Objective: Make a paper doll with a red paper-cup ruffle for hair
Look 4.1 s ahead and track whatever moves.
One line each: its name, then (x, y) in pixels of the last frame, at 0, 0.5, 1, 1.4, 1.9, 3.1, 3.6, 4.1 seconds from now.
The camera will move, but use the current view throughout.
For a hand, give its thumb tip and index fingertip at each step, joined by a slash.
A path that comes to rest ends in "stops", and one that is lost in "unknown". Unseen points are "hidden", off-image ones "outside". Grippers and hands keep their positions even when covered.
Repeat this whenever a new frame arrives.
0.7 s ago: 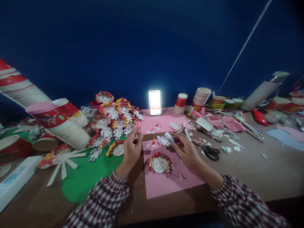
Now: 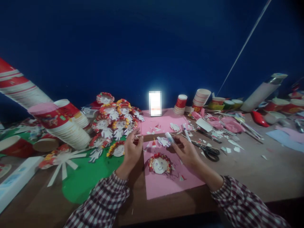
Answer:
white glue stick: (170, 139) (170, 139) (170, 138) (171, 138) (170, 139) (174, 137) stops
left hand: (142, 136)/(139, 129) (142, 136)/(140, 130) (144, 137)/(141, 130) (144, 137)/(142, 131) (143, 139)/(141, 133) (152, 164)/(149, 152) (155, 166)/(150, 153) (155, 165)/(150, 154)

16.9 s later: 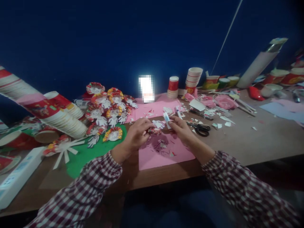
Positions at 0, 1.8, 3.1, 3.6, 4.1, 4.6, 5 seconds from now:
white glue stick: (167, 120) (159, 129) (153, 133) (152, 123) (152, 124) (147, 127) (147, 129)
paper doll head with red ruffle hair: (154, 129) (151, 144) stops
left hand: (150, 131)/(156, 128) (149, 153)/(152, 147) (150, 152)/(150, 147) (150, 152)/(152, 142) (147, 122)/(147, 121) (144, 124)/(142, 123) (143, 124)/(143, 125)
right hand: (167, 121)/(166, 118) (158, 130)/(157, 129) (151, 135)/(152, 135) (153, 125)/(153, 121) (152, 128)/(154, 124) (149, 134)/(152, 127) (150, 136)/(152, 127)

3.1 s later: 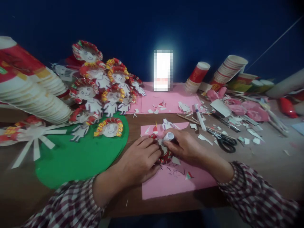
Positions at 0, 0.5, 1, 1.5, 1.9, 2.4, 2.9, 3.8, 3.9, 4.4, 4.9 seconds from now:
white glue stick: (168, 139) (173, 127) (176, 131) (166, 133) (164, 134) (163, 135) (165, 134) (174, 134) (174, 132) (182, 127) (170, 131)
left hand: (161, 164)/(160, 155) (161, 166)/(165, 152) (172, 128)/(167, 124) (165, 130)/(158, 124) (162, 128)/(158, 126) (163, 128)/(158, 127) (163, 128)/(159, 126) (168, 134)/(163, 129) (169, 134)/(162, 126) (167, 156)/(168, 153) (169, 165)/(165, 152)
right hand: (165, 141)/(165, 140) (176, 132)/(174, 123) (178, 139)/(176, 130) (168, 144)/(171, 132) (168, 146)/(169, 131) (172, 144)/(165, 134) (173, 149)/(168, 133) (177, 143)/(175, 132) (178, 139)/(176, 130) (181, 130)/(179, 126) (169, 136)/(170, 131)

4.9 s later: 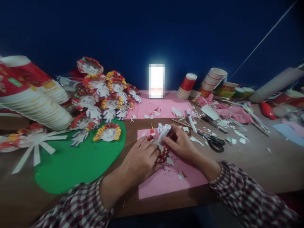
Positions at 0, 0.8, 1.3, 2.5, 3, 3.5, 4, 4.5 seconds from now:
white glue stick: (164, 133) (161, 136) (162, 136) (162, 140) (164, 137) (161, 138) (163, 138) (160, 137)
right hand: (163, 137)/(164, 134) (161, 142)/(161, 140) (161, 141)/(161, 138) (163, 145)/(163, 145) (164, 143)/(164, 141) (162, 144)/(159, 141) (165, 145)/(164, 143) (161, 143)/(158, 140)

